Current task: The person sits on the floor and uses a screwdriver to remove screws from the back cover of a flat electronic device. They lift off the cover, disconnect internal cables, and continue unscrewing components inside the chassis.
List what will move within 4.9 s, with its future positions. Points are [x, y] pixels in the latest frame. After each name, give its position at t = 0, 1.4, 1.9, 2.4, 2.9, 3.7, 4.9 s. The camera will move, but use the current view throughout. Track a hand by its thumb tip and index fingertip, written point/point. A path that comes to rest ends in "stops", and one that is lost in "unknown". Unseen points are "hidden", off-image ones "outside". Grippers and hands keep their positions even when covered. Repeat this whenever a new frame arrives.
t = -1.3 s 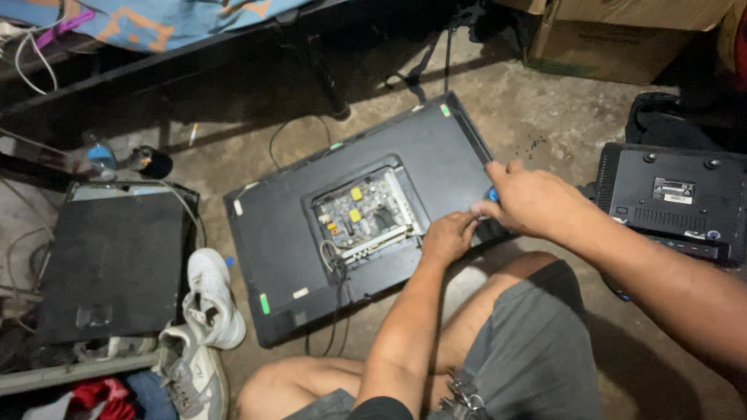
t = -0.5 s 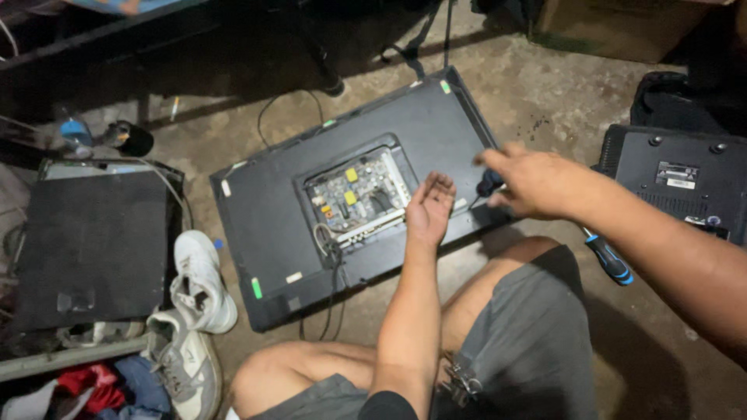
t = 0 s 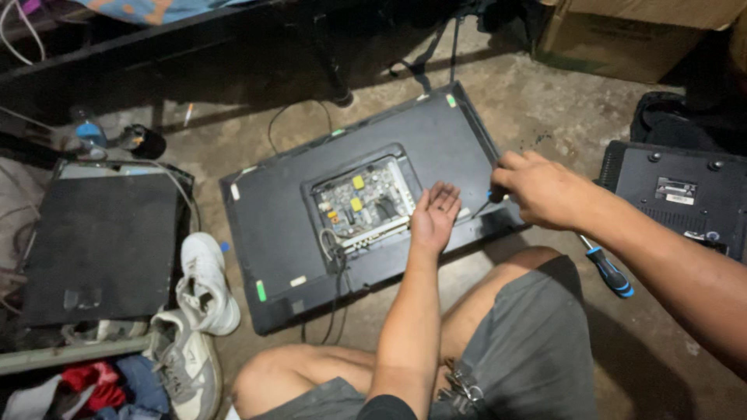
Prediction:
long screwdriver with black and blue handle: [497, 194] [579, 180] [578, 188] [575, 183] [565, 180] [549, 169] [533, 177]
left hand: [425, 191]/[441, 185] [468, 198]/[468, 198] [473, 218]/[479, 214] [472, 211]/[473, 208] [515, 205]/[521, 196] [520, 207]/[522, 204] [522, 210]/[518, 206]
right hand: [521, 202]/[499, 194] [615, 195]/[610, 171] [620, 200]/[613, 183] [612, 194]/[601, 175] [598, 195]/[585, 175] [564, 169]/[558, 151] [549, 187]/[534, 162]

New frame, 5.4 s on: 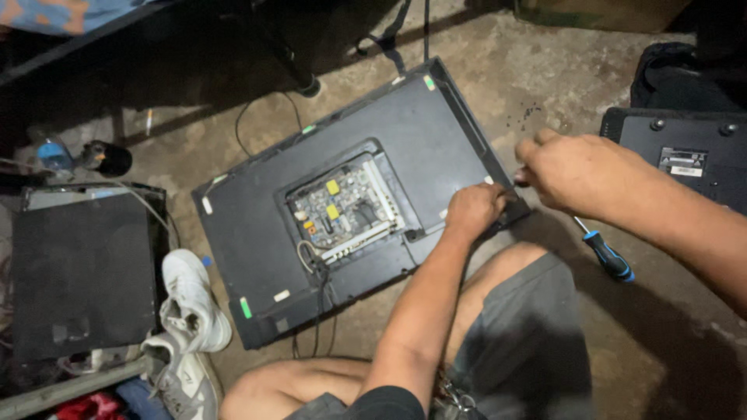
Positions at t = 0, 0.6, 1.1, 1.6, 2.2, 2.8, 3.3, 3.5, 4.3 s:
long screwdriver with black and blue handle: [519, 180] [518, 179] [528, 176] [597, 208] [547, 230] [518, 206] [512, 194] [521, 188] [524, 191]
left hand: [507, 199]/[500, 195] [500, 202]/[493, 195] [496, 200]/[492, 194] [496, 197]/[491, 194] [434, 195]/[440, 194] [505, 214]/[499, 212] [500, 204]/[500, 197] [503, 203]/[505, 194] [508, 206]/[507, 200]
right hand: [527, 192]/[530, 161] [531, 184]/[539, 157] [533, 185]/[554, 157] [618, 227]/[636, 199] [567, 251]/[568, 227] [531, 215]/[528, 190] [507, 200]/[527, 183] [517, 199]/[541, 182] [529, 199]/[539, 177]

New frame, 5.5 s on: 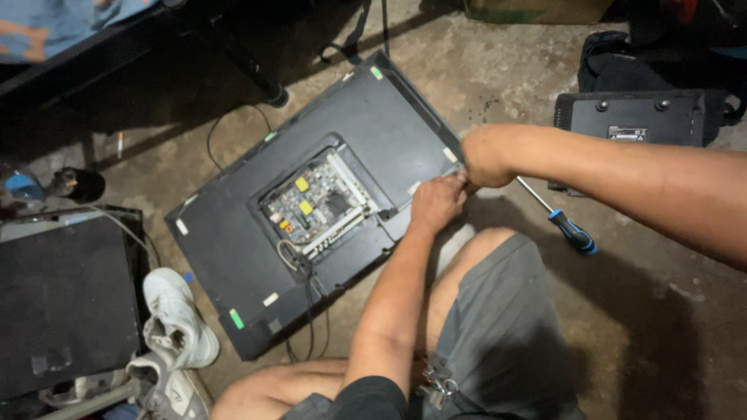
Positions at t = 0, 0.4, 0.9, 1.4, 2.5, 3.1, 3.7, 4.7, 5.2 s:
long screwdriver with black and blue handle: hidden hidden hidden hidden [473, 171] [483, 169] [485, 172] [627, 141] [646, 160]
left hand: [467, 189]/[461, 184] [467, 192]/[456, 190] [469, 192]/[456, 195] [466, 192]/[458, 188] [468, 184]/[462, 172] [404, 170]/[405, 156] [402, 189]/[407, 179] [495, 123]/[493, 126] [515, 105]/[513, 104]
right hand: [473, 189]/[481, 172] [476, 191]/[473, 172] [477, 186]/[447, 182] [471, 183]/[476, 157] [484, 186]/[470, 158] [494, 187]/[478, 153] [495, 184]/[487, 153] [671, 166]/[687, 148] [688, 181]/[707, 171]

